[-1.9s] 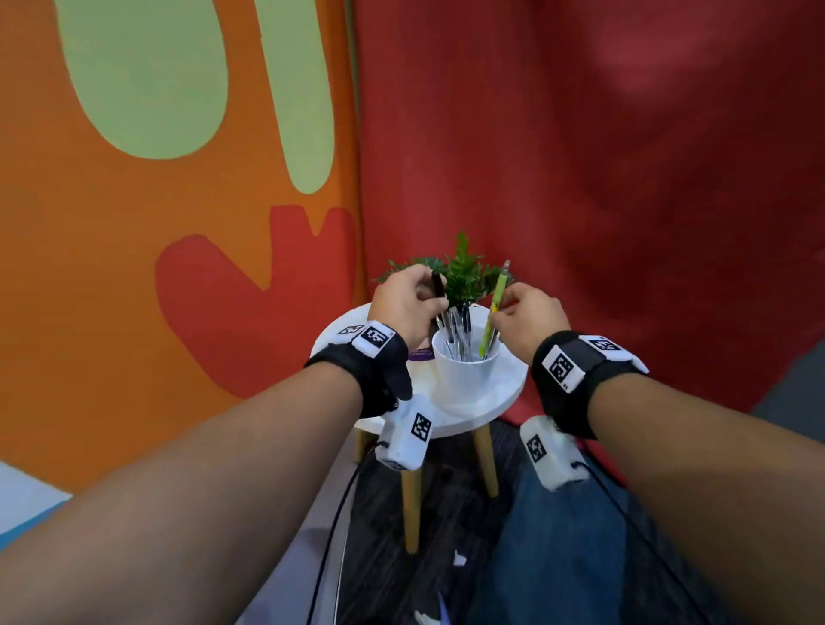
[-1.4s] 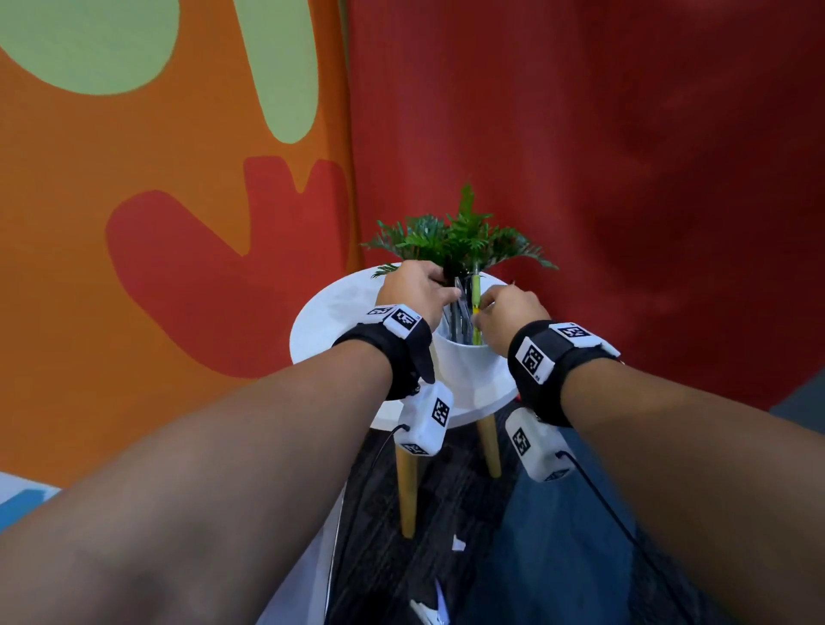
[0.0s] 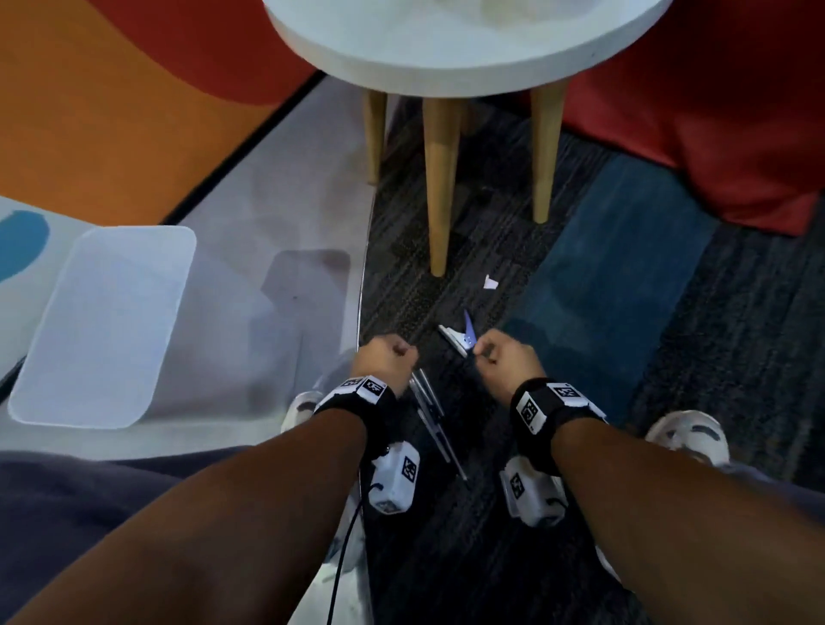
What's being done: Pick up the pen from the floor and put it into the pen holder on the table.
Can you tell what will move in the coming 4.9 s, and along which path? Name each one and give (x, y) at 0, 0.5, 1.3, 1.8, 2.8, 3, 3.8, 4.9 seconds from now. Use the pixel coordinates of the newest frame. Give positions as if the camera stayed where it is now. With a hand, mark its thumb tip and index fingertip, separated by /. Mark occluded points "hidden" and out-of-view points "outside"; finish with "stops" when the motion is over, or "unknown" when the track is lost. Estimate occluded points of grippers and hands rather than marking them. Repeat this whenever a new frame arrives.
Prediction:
clear pen with black cap: (421, 399) (421, 399) (412, 379) (431, 295) outside outside hidden hidden
dark pen with black cap: (431, 392) (431, 392) (457, 378) (502, 314) outside outside hidden hidden
left hand: (415, 345)/(409, 360) (426, 403)/(429, 397) (428, 393)/(439, 389) (455, 319)/(455, 313) outside outside outside (416, 399)/(406, 406)
right hand: (481, 358)/(478, 359) (443, 423)/(454, 421) (474, 391)/(477, 387) (514, 306)/(515, 296) outside outside outside (451, 431)/(461, 434)

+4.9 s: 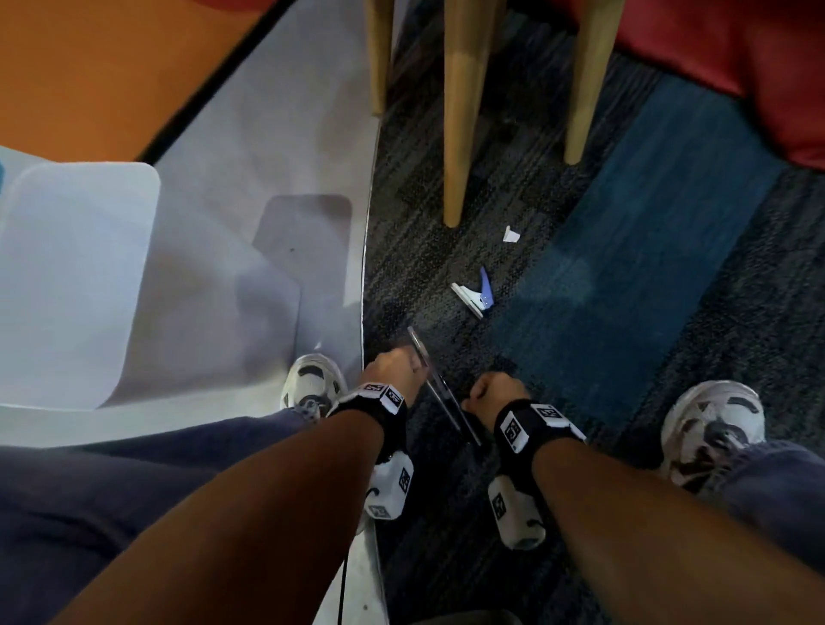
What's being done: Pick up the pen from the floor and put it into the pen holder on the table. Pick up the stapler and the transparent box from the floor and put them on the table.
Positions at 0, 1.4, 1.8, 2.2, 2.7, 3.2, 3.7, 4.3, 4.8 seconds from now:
white pen with black tip: (465, 420) (479, 370) (517, 318) (676, 133) hidden outside hidden hidden hidden
left hand: (427, 366)/(415, 374) (419, 361)/(406, 318) (428, 286)/(434, 291) (564, 162)/(614, 169) unknown
right hand: (464, 401)/(476, 405) (474, 378)/(487, 381) (520, 340)/(527, 339) (652, 183)/(644, 184) unknown

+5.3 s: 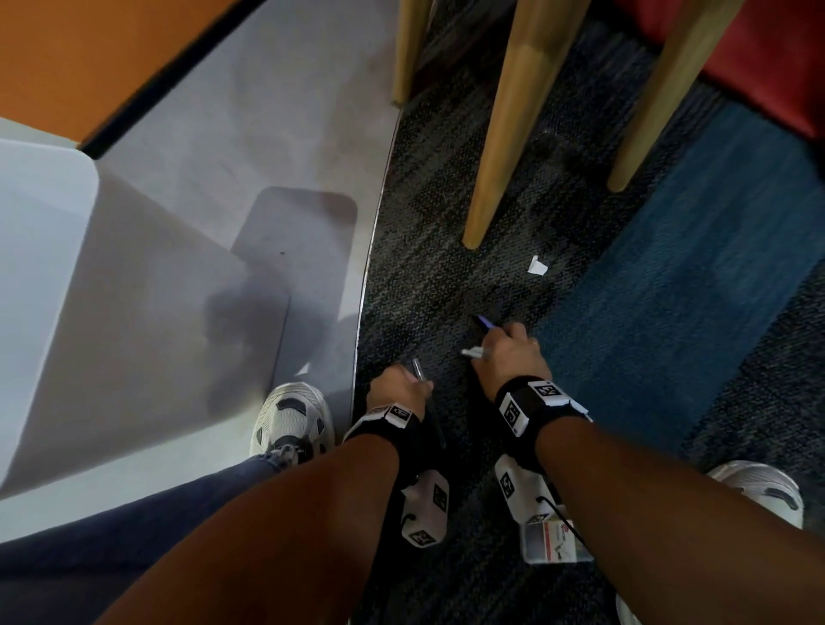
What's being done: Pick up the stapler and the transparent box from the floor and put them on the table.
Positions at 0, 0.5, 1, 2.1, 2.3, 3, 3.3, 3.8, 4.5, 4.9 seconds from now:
clear gray pen: (428, 401) (468, 403) hidden hidden hidden hidden hidden hidden hidden hidden
blue and white stapler: (482, 339) (534, 329) outside hidden hidden hidden hidden hidden hidden hidden
small transparent box: (556, 539) (556, 539) (556, 539) (556, 539) (556, 539) (556, 539) (556, 539) (556, 539) (538, 536) (543, 529)
left hand: (433, 381)/(419, 389) (462, 345)/(454, 337) unknown
right hand: (476, 357)/(490, 346) (514, 346)/(546, 317) (706, 206)/(808, 8) unknown

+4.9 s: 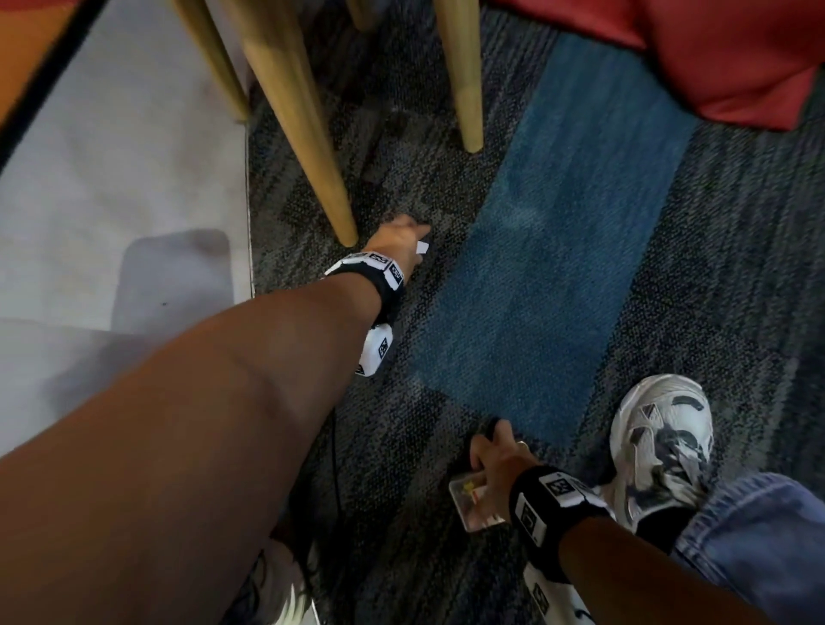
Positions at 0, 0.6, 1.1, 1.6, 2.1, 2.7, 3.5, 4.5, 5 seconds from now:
small transparent box: (477, 500) (473, 438) (370, 311) hidden hidden hidden hidden hidden hidden
white paper scrap: (421, 247) (407, 278) (262, 233) outside hidden hidden hidden hidden hidden
left hand: (417, 252)/(424, 224) (386, 264)/(403, 266) (254, 213)/(286, 207) outside outside unknown
right hand: (473, 528)/(477, 471) (467, 438)/(468, 405) (396, 304)/(401, 261) unknown

